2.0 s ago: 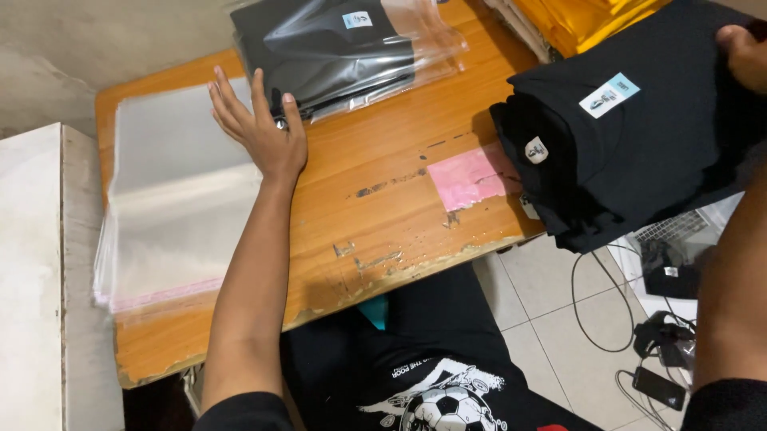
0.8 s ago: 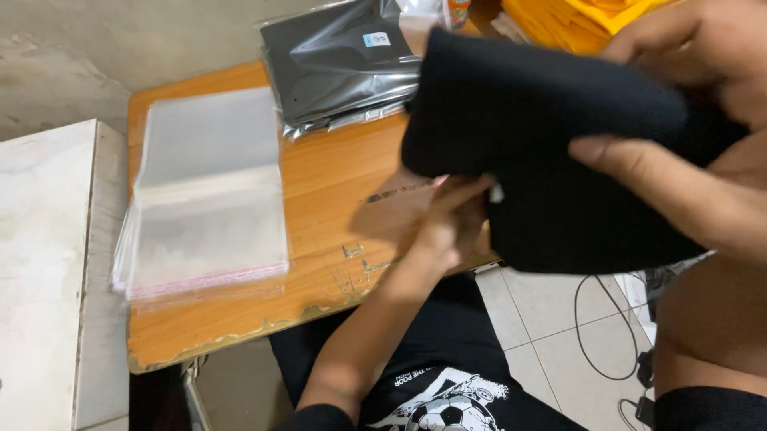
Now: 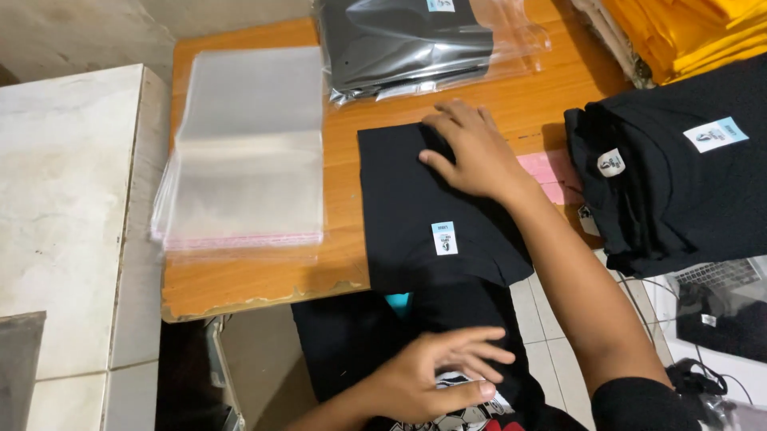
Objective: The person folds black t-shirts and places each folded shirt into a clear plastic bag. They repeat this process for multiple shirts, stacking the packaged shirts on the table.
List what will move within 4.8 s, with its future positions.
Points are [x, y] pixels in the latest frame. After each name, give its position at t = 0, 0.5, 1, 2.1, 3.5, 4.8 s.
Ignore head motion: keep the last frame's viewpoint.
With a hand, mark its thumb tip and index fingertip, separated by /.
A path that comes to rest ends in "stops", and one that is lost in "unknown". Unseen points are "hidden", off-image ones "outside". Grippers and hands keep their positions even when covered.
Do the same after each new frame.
black t-shirt: [441, 210] [436, 202] [433, 204] [437, 208] [451, 251] [504, 219]
clear plastic bag: [247, 150] [247, 150] [247, 150] [247, 150] [247, 150] [264, 166]
left hand: [484, 377]/[496, 321] [408, 209]/[377, 179] [388, 193]/[358, 176] [425, 193]/[394, 125] [421, 175]/[409, 153] [257, 269]/[265, 254]
right hand: [422, 158]/[425, 123] [467, 204]/[496, 163] [477, 205]/[501, 187] [451, 189]/[451, 145] [484, 268]/[459, 207] [515, 172]/[502, 167]

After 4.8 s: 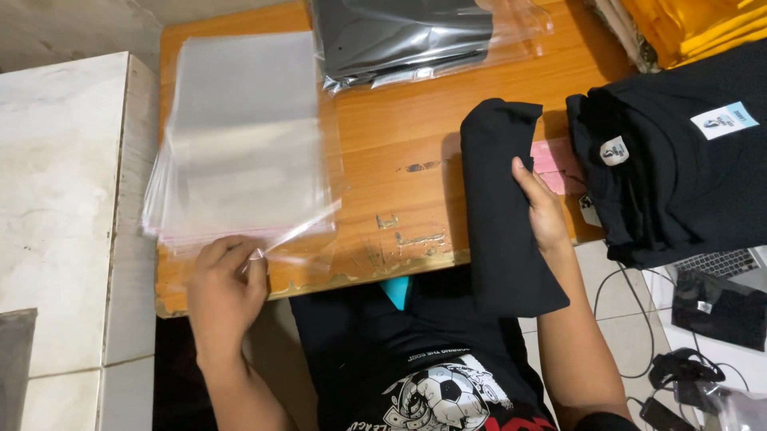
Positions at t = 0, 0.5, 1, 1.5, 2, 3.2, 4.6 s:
black t-shirt: [503, 210] [501, 214] [500, 212] [498, 211] [543, 268] [467, 289] [472, 192]
clear plastic bag: [258, 156] [266, 175] [316, 206] [346, 191] [387, 191] [433, 176] [481, 175]
left hand: [251, 261]/[259, 246] [266, 278]/[275, 256] [317, 279]/[322, 264] [357, 266]/[362, 264] [405, 232]/[409, 229] [420, 212]/[395, 187] [482, 316]/[451, 257]
right hand: [515, 161]/[502, 155] [515, 167]/[503, 158] [516, 164]/[503, 160] [518, 165]/[506, 163] [571, 215]/[553, 200] [470, 237]/[451, 220] [488, 148]/[485, 140]

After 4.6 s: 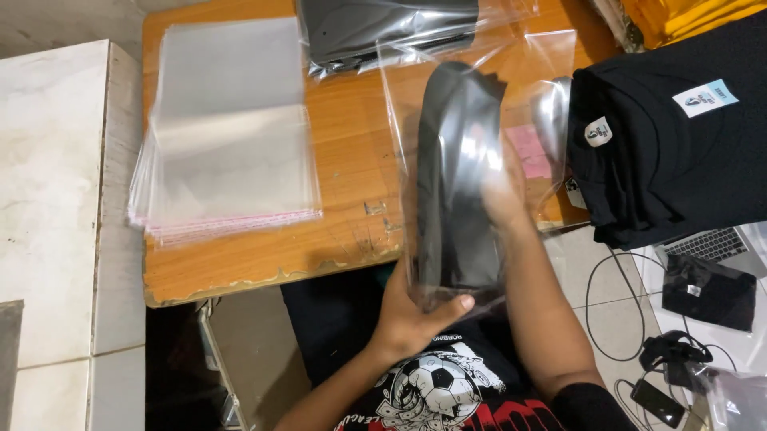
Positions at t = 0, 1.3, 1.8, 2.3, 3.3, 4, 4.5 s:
black t-shirt: [459, 180] [406, 179] [403, 188] [406, 195] [397, 202] stops
clear plastic bag: [467, 162] [408, 167] [402, 176] [401, 181] [396, 188] stops
left hand: [470, 302]/[440, 245] [327, 118]/[343, 100] [308, 121]/[315, 113] [300, 143]/[309, 129] [311, 158]/[311, 147] [318, 152]/[308, 140] [318, 154]/[295, 144]
right hand: [473, 134]/[472, 127] [381, 133]/[389, 94] [369, 175]/[394, 119] [373, 210]/[364, 184] [330, 234]/[370, 147] [382, 254]/[424, 204] [386, 274]/[439, 198]

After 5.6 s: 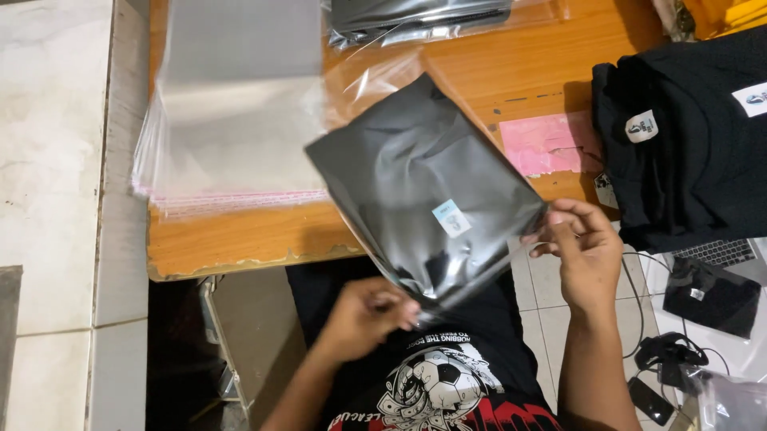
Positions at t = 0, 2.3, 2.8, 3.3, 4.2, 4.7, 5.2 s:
black t-shirt: [425, 192] [619, 138] [414, 18] outside outside outside outside
clear plastic bag: [419, 180] [619, 132] [438, 18] outside outside outside outside
left hand: [418, 307]/[418, 312] [436, 207]/[469, 179] [325, 7]/outside outside unknown

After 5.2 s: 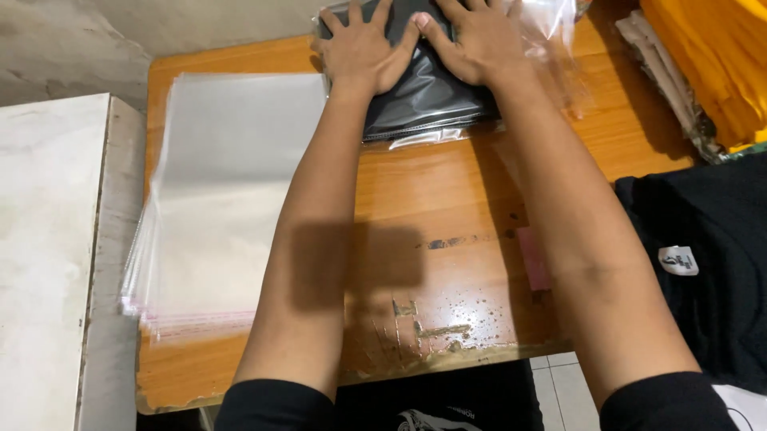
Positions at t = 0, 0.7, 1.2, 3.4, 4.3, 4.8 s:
black t-shirt: [419, 66] [419, 67] [424, 67] [484, 213] stops
clear plastic bag: [443, 66] [442, 67] [453, 66] [512, 220] stops
black t-shirt: [719, 257] [719, 257] [719, 257] hidden [457, 259] [452, 255]
left hand: [417, 18]/outside [410, 23]/[375, 4] [409, 23]/[372, 2] [572, 380]/[529, 250] [392, 294]/[360, 252] [401, 293]/[368, 253]
right hand: [419, 20]/outside [417, 32]/[432, 4] [432, 29]/outside unknown

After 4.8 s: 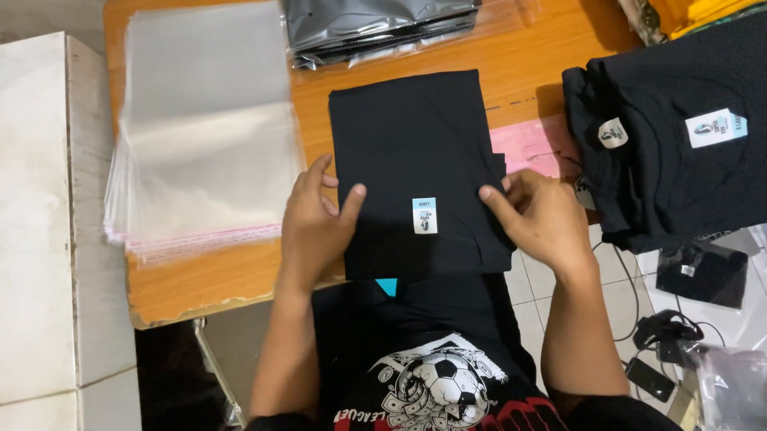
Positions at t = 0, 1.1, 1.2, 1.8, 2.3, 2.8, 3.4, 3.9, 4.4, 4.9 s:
black t-shirt: [419, 177] [419, 177] [419, 177] [403, 170] [407, 169] [415, 191] [418, 192] [417, 180] [426, 181] [423, 178]
left hand: [361, 194]/[328, 161] [358, 172]/[348, 158] [361, 169]/[346, 151] [336, 169]/[324, 146] [344, 206]/[331, 192] [348, 241]/[347, 224] [379, 118]/[379, 88] [327, 188]/[305, 196] [398, 200]/[377, 167] [447, 218]/[426, 161]
right hand: [490, 194]/[503, 192] [487, 163]/[490, 152] [487, 159]/[486, 150] [472, 145]/[473, 136] [491, 208]/[500, 222] [493, 237]/[509, 257] [484, 270]/[501, 262] [506, 115]/[511, 111] [471, 101]/[488, 88] [474, 95]/[487, 97]

